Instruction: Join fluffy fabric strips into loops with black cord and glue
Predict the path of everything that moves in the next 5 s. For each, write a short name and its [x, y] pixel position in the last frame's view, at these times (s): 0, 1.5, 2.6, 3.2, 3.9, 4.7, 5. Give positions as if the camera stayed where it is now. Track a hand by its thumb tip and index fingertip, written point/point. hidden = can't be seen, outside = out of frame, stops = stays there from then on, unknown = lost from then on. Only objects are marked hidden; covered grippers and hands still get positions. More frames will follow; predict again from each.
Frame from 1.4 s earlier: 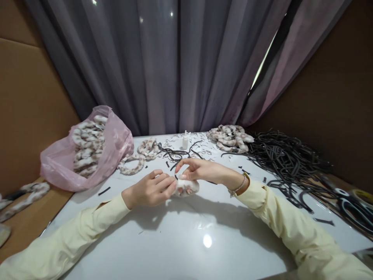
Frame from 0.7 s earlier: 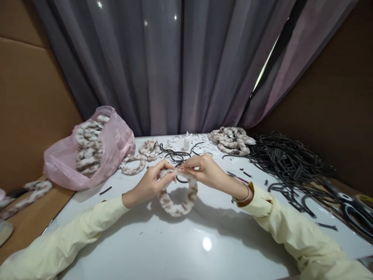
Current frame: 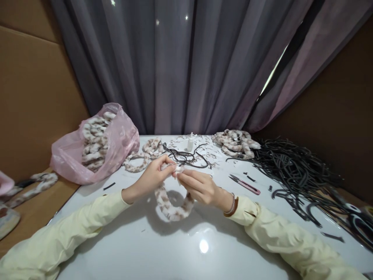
white and brown fluffy fabric loop: [174, 199] [181, 202] [183, 190] [186, 192] [176, 187] [174, 185] [175, 189]
left hand: [177, 165]/[175, 168] [181, 183]/[179, 187] [173, 177]/[183, 179] [175, 181]/[184, 181] [186, 176]/[176, 182] [180, 174]/[173, 175] [180, 175]/[176, 178]
right hand: [184, 186]/[179, 188] [183, 174]/[188, 175] [187, 173]/[184, 176] [182, 178]/[187, 186] [186, 184]/[181, 179] [183, 179]/[180, 179] [184, 186]/[179, 186]

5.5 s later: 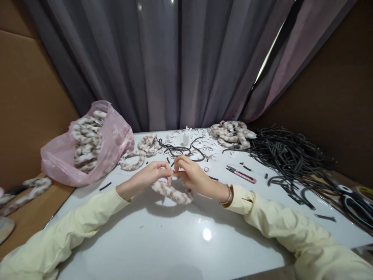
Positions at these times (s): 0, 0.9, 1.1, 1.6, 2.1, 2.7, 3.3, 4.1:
white and brown fluffy fabric loop: [173, 190] [180, 197] [177, 197] [176, 190] [179, 193] [182, 194] [169, 185] [164, 174]
short black cord: [213, 179] [213, 179] [213, 179] [213, 179] [213, 179] [213, 179] [213, 179] [202, 177]
left hand: [174, 172]/[169, 179] [181, 180]/[177, 181] [178, 179]/[176, 180] [174, 181]/[174, 181] [176, 185]/[175, 182] [175, 186]/[178, 184] [172, 169]/[172, 174] [163, 157]/[160, 163]
right hand: [179, 172]/[177, 174] [177, 179]/[180, 173] [176, 183]/[177, 177] [174, 180]/[182, 188] [175, 181]/[182, 189] [176, 182]/[183, 187] [173, 182]/[172, 176] [191, 187]/[183, 181]

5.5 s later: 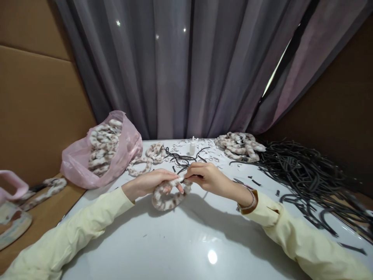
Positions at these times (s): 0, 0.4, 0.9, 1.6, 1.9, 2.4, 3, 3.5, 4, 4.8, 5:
white and brown fluffy fabric loop: hidden [171, 196] [171, 198] [178, 185] [180, 183] [184, 184] [186, 182] [176, 190] [175, 187] [183, 182] [185, 186]
short black cord: [185, 180] [183, 178] [184, 179] [190, 178] [192, 178] [193, 174] [189, 178] [183, 179] [181, 177] [185, 188] [190, 187]
right hand: [188, 177]/[184, 181] [185, 177]/[182, 181] [184, 176]/[183, 182] [185, 178]/[182, 180] [186, 178]/[185, 182] [191, 173]/[187, 177] [191, 171]/[186, 176] [196, 177]/[185, 180] [183, 183]/[185, 174] [195, 187]/[196, 195] [199, 186]/[195, 192]

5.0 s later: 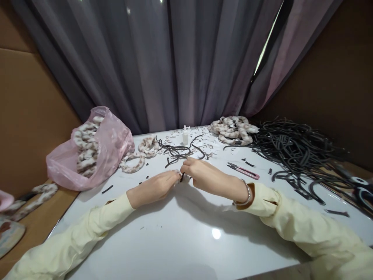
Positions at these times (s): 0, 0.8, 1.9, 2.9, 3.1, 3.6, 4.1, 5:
white and brown fluffy fabric loop: [178, 177] [173, 178] [169, 162] [175, 173] [182, 181] [177, 181] [176, 182] [176, 177]
short black cord: [182, 177] [178, 168] [172, 173] [175, 171] [176, 178] [174, 175] [174, 178] [170, 177]
left hand: [173, 183]/[183, 186] [177, 172]/[176, 174] [167, 176]/[171, 174] [165, 178]/[176, 173] [166, 187]/[178, 184] [168, 178]/[172, 176] [165, 177]/[175, 180] [163, 182]/[175, 178]
right hand: [192, 175]/[188, 181] [193, 162]/[179, 157] [173, 170]/[178, 168] [187, 170]/[181, 176] [183, 177]/[181, 183] [186, 177]/[183, 183] [193, 180]/[186, 185] [176, 173]/[175, 174]

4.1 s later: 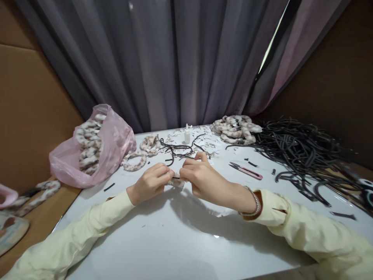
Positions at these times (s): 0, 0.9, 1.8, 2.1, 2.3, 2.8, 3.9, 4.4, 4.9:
white and brown fluffy fabric loop: [178, 181] [178, 176] [173, 176] [169, 178] [170, 176] [175, 168] [179, 173] [168, 179] [171, 178]
short black cord: [176, 177] [172, 176] [172, 163] [170, 163] [171, 165] [176, 165] [177, 165] [168, 164] [174, 165]
left hand: [167, 176]/[177, 179] [165, 181]/[177, 177] [172, 164]/[168, 171] [169, 158]/[167, 167] [171, 159]/[168, 166] [171, 167]/[170, 168] [174, 167]/[175, 167] [168, 165]/[168, 165] [172, 163]/[171, 166]
right hand: [195, 180]/[188, 184] [178, 172]/[177, 173] [181, 170]/[176, 169] [180, 174]/[173, 178] [171, 175]/[167, 176] [181, 171]/[180, 178] [185, 157]/[176, 155] [171, 178]/[165, 168] [173, 170]/[176, 179]

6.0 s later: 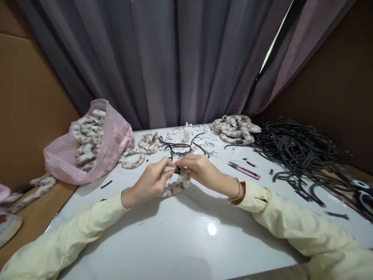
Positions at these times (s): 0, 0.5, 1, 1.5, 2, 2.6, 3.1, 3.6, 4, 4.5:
white and brown fluffy fabric loop: [177, 183] [179, 181] [168, 177] [175, 172] [173, 173] [180, 184] [183, 186] [177, 186] stops
short black cord: [177, 170] [179, 171] [170, 162] [176, 164] [175, 167] [181, 171] [183, 176] [180, 171] stops
left hand: [172, 171]/[174, 169] [175, 172]/[177, 171] [170, 164]/[166, 167] [171, 168]/[171, 167] [172, 167]/[169, 171] [174, 176]/[175, 176] [175, 181]/[185, 176] [174, 178]/[180, 176] [175, 175]/[175, 170] [177, 173]/[178, 176]
right hand: [186, 166]/[176, 170] [183, 163]/[176, 163] [176, 178]/[169, 167] [176, 169]/[182, 178] [183, 169]/[180, 172] [180, 167]/[185, 170] [183, 170]/[181, 169] [181, 173]/[175, 170] [184, 174]/[175, 173] [185, 176]/[176, 172]

